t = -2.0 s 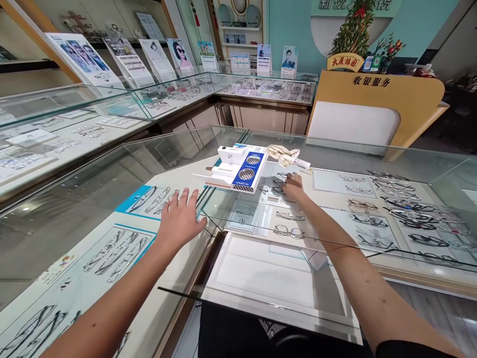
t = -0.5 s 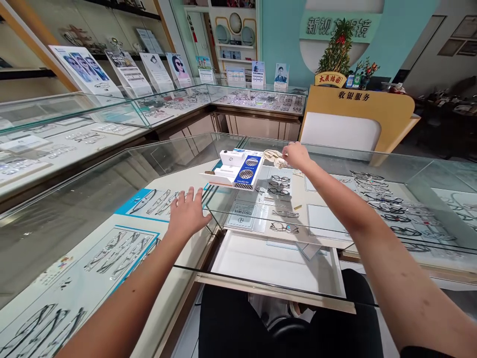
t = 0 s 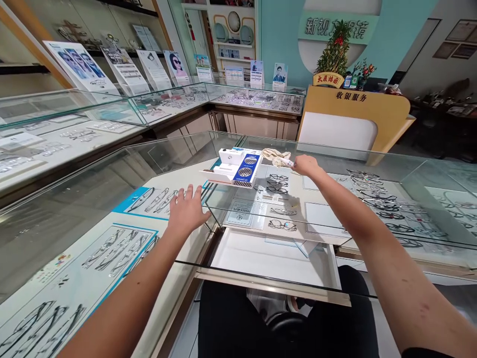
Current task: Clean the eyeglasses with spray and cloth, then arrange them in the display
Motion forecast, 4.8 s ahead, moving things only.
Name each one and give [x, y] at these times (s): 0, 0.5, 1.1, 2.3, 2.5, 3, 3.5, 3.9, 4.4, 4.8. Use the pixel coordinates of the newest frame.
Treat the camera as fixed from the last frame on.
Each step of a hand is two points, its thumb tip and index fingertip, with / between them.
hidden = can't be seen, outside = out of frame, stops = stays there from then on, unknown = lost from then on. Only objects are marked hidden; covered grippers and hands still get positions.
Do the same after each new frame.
small white spray bottle: [290, 164] [274, 175] [268, 175] stops
cream cleaning cloth: [276, 157] [276, 157] [276, 157] [283, 155] [285, 153] [313, 157] [320, 161] [315, 162] [300, 173] [308, 170]
left hand: [208, 210]/[198, 186] [208, 210]/[199, 186] [207, 205]/[199, 185] [286, 150]/[277, 146] [292, 140]/[287, 142] [318, 158]/[313, 151] [324, 169]/[321, 170] [316, 168]/[307, 156] [306, 171]/[293, 163] [314, 178]/[313, 164]
right hand: [292, 168]/[296, 169] [273, 184]/[275, 180] [351, 186]/[350, 186] [419, 211]/[419, 212] [420, 211]/[419, 212] stops

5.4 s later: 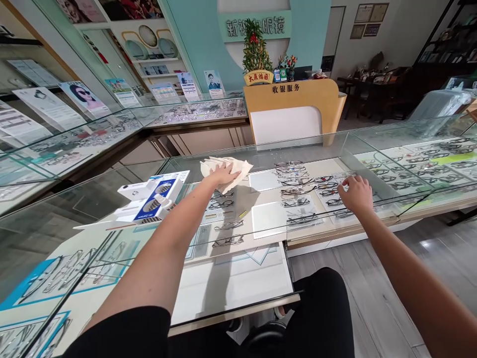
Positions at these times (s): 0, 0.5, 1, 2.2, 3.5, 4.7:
thin metal-framed eyeglasses: [294, 181] [301, 185] [301, 185] [273, 224] stops
thin black-rimmed eyeglasses: [292, 174] [292, 174] [301, 178] [273, 217] [269, 208] [269, 208]
left hand: [241, 172]/[232, 164] [300, 187]/[296, 184] [295, 187]/[293, 191] [268, 221]/[269, 225] [283, 251]/[281, 250] [292, 172]/[292, 176]

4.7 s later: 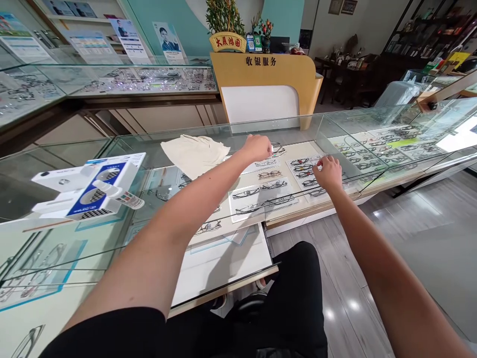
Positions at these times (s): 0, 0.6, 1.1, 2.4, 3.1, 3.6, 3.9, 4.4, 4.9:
thin brown-framed eyeglasses: [271, 153] [251, 233] [245, 181] stops
thin dark wire eyeglasses: [276, 149] [276, 149] [276, 149] [276, 149] [276, 149] [276, 149] [276, 149] [264, 147] [264, 231]
left hand: [269, 155]/[269, 159] [244, 233]/[244, 238] [241, 189]/[241, 191] [248, 172]/[242, 177] [256, 187]/[254, 192] [251, 241]/[240, 252] [260, 169]/[263, 173] [266, 150]/[265, 154] [270, 244]/[265, 239]

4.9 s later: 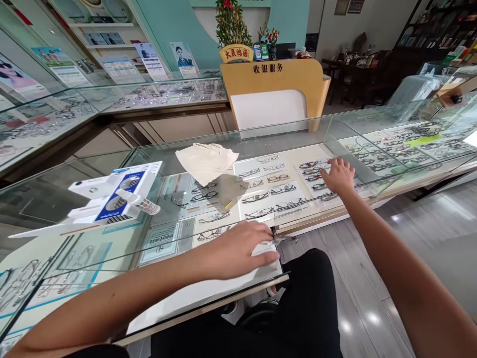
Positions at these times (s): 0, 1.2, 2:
thin dark wire eyeglasses: [273, 239] [250, 170] [251, 169]
left hand: [280, 252]/[274, 246] [253, 172]/[250, 171] [252, 168]/[252, 172]

